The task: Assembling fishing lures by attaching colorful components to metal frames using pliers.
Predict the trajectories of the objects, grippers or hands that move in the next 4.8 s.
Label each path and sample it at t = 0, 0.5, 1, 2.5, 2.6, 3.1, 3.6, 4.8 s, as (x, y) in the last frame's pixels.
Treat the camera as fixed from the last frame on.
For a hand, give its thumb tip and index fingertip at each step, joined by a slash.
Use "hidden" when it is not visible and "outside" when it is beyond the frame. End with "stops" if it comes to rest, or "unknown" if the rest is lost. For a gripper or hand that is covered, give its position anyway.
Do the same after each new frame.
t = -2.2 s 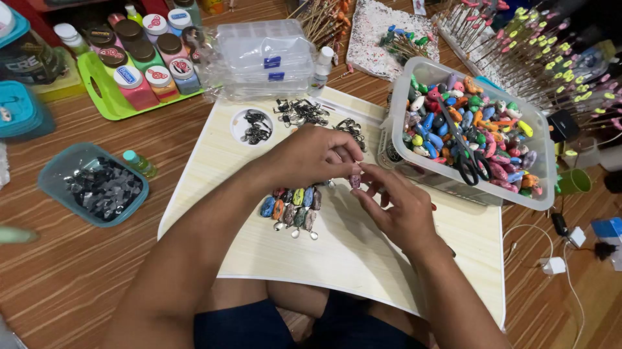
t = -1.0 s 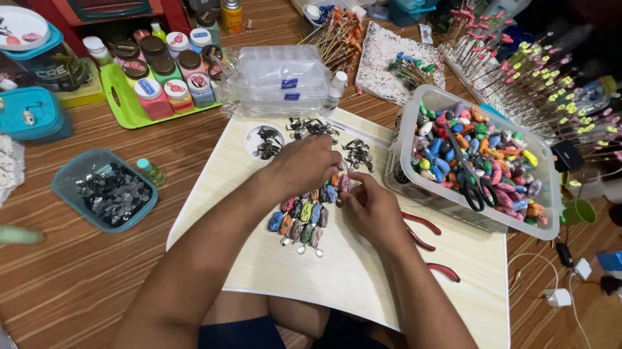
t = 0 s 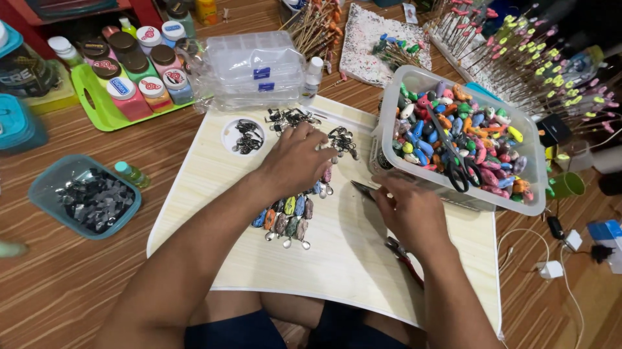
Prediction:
red-handled needle-nose pliers: (374, 195) (376, 195) (384, 200) (400, 216) stops
left hand: (327, 162)/(331, 155) (323, 159)/(329, 156) (323, 154)/(326, 149) (347, 181)/(339, 156) (347, 180)/(339, 156) (348, 175)/(351, 151) (364, 201)/(378, 175) (362, 172)/(371, 165)
right hand: (378, 198)/(376, 180) (387, 201)/(383, 188) (385, 212)/(387, 200) (372, 195)/(376, 193) (370, 191)/(376, 188) (392, 177)/(388, 173) (393, 180)/(384, 175) (399, 184)/(384, 174)

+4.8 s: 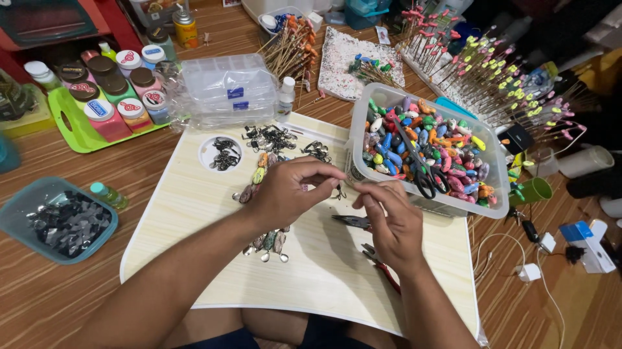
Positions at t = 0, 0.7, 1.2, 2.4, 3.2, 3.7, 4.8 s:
wire lure frame with hook: (342, 187) (344, 191) (341, 192) (344, 201) (353, 206) (352, 215) (357, 207)
left hand: (332, 185)/(340, 177) (329, 188)/(335, 180) (326, 193)/(337, 186) (335, 207)/(350, 173) (344, 211)/(349, 197) (344, 208)/(342, 207) (347, 214)/(347, 211)
right hand: (366, 194)/(352, 185) (370, 239)/(355, 234) (368, 251)/(354, 245) (352, 244)/(346, 236) (360, 212)/(362, 207) (362, 216)/(363, 212) (361, 217)/(363, 205)

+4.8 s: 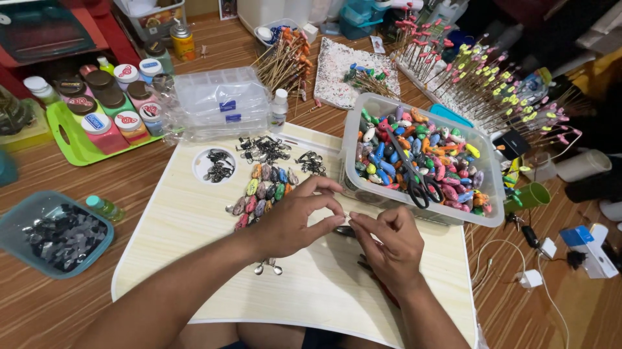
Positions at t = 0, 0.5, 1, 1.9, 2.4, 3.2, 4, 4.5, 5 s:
wire lure frame with hook: (348, 216) (344, 206) (348, 208) (330, 211) stops
black-handled scissors: (410, 171) (410, 171) (410, 171) (410, 171) (397, 166) (411, 169) (410, 168) (417, 170) (431, 163)
left hand: (339, 223)/(338, 220) (327, 208)/(328, 209) (332, 217)/(333, 212) (303, 168)/(311, 158) (297, 164)/(305, 155) (345, 197)/(356, 172) (361, 181)/(362, 169) (376, 157)/(374, 148) (379, 156)/(380, 147)
right hand: (354, 226)/(355, 214) (364, 210)/(360, 203) (370, 211)/(370, 206) (362, 190)/(378, 169) (389, 182)/(397, 171) (410, 185)/(416, 172) (457, 184)/(460, 178) (420, 188)/(429, 180) (448, 177)/(449, 186)

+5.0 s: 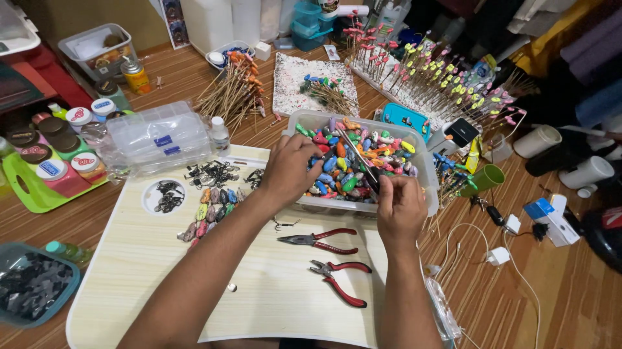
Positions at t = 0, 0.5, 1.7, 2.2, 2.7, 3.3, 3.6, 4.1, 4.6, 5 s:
black-handled scissors: (364, 165) (361, 169) (345, 174) (347, 174) stops
dark gray lure body: hidden (314, 158) (317, 163) (304, 166) (292, 180) (237, 179) (221, 175) (220, 181) (221, 193) (232, 213)
left hand: (321, 165)/(321, 155) (313, 169)/(324, 148) (321, 168)/(315, 162) (326, 174)/(309, 161) (292, 195)/(289, 166) (239, 191)/(236, 167) (224, 190)/(219, 165) (223, 194)/(219, 170) (221, 204)/(222, 181) (231, 228)/(240, 210)
right hand: (383, 176)/(387, 184) (375, 175)/(382, 184) (336, 193)/(335, 180) (355, 185)/(355, 175) (366, 189)/(369, 185) (367, 191)/(373, 188) (368, 190)/(376, 184) (369, 189)/(375, 185) stops

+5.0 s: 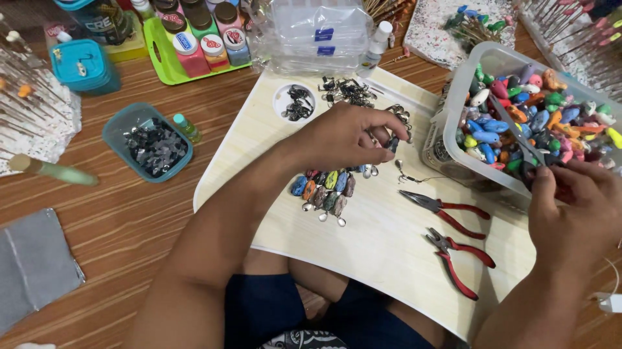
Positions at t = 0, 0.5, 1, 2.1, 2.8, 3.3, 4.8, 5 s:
black-handled scissors: (529, 151) (532, 157) (610, 150) (414, 187) (415, 187) (413, 187) (420, 189) (419, 188)
dark gray lure body: (393, 143) (395, 153) (406, 151) (407, 112) (407, 114) (405, 118) (401, 104) (405, 109)
left hand: (385, 160)/(402, 143) (382, 170)/(409, 143) (387, 167)/(420, 137) (399, 114)/(411, 92) (397, 113)/(416, 97) (397, 114)/(414, 99) (390, 102)/(408, 74) (395, 107)/(416, 94)
right hand: (548, 170)/(556, 171) (539, 177)/(558, 170) (584, 182)/(616, 175) (413, 223)/(400, 223) (413, 224)/(401, 223) (402, 220)/(401, 224) (419, 228)/(416, 235) (419, 226)/(418, 234)

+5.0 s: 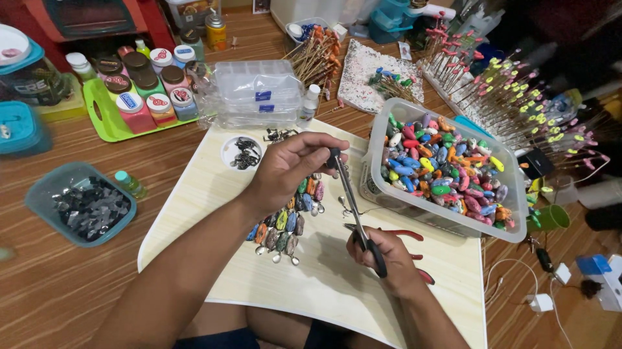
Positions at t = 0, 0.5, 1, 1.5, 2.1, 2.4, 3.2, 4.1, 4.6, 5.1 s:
black-handled scissors: (358, 221) (368, 219) (363, 207) (363, 207) (364, 209) (364, 209) (364, 210) (385, 199) (386, 199) (451, 172)
dark gray lure body: (332, 158) (329, 160) (335, 181) (341, 192) (342, 190) (342, 190) (343, 189) (345, 177) (346, 177) (349, 181)
left hand: (324, 157)/(339, 146) (324, 161)/(334, 145) (332, 176)/(337, 159) (339, 191)/(344, 173) (340, 192)/(343, 174) (340, 193)/(343, 174) (341, 189)/(343, 175) (349, 192)/(347, 175) (350, 193)/(351, 162) (352, 189)/(360, 178)
right hand: (361, 255)/(363, 262) (367, 255)/(361, 252) (368, 244)/(386, 236) (367, 241)/(387, 234) (367, 245)/(383, 237) (362, 244)/(385, 241) (366, 244)/(386, 248) (384, 233)/(399, 234) (385, 233)/(400, 232) (439, 202)/(458, 207)

